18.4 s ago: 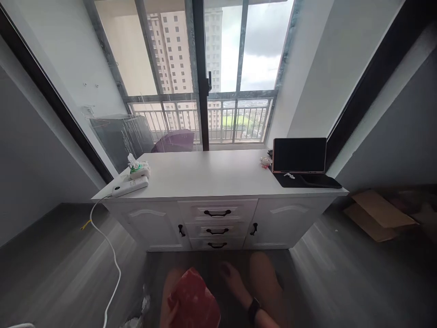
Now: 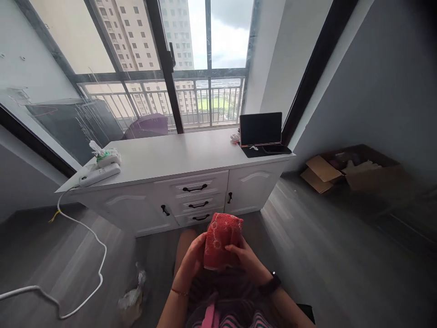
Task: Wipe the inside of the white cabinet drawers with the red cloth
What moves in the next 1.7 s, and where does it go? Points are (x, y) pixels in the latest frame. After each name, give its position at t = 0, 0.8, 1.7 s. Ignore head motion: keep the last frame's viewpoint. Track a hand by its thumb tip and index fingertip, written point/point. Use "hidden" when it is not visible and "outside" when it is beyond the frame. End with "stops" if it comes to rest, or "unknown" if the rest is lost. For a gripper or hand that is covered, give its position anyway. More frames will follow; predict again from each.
red patterned cloth: (223, 241) (199, 284) (213, 289)
right hand: (226, 247)/(226, 232) (216, 266)/(216, 245) (218, 273)/(213, 264)

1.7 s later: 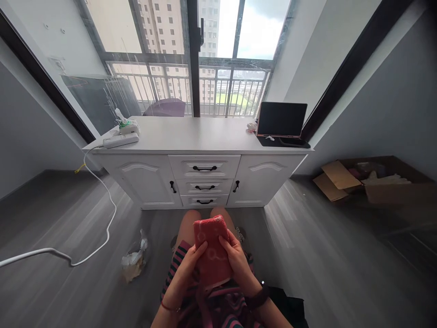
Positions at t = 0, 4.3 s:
red patterned cloth: (212, 250) (248, 195)
white middle drawer with black handle: (205, 187) (205, 208)
left hand: (206, 242)/(211, 240) (209, 213)/(209, 212)
right hand: (220, 236)/(216, 229) (252, 191)/(254, 192)

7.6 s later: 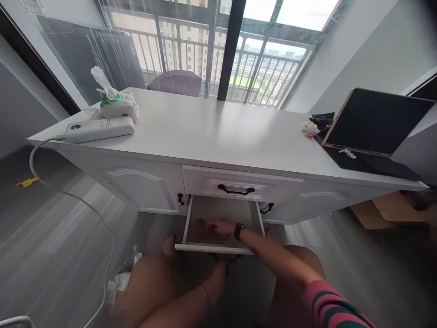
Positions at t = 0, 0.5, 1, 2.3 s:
red patterned cloth: (203, 229) (202, 225) (239, 233) hidden
white middle drawer with black handle: (224, 248) (228, 228) (224, 225) (225, 225)
left hand: (235, 254)/(235, 258) (231, 226)/(237, 228) (228, 236)/(227, 234) (204, 236)/(205, 236)
right hand: (216, 225)/(209, 226) (209, 238)/(198, 233) (243, 241)/(233, 234) unknown

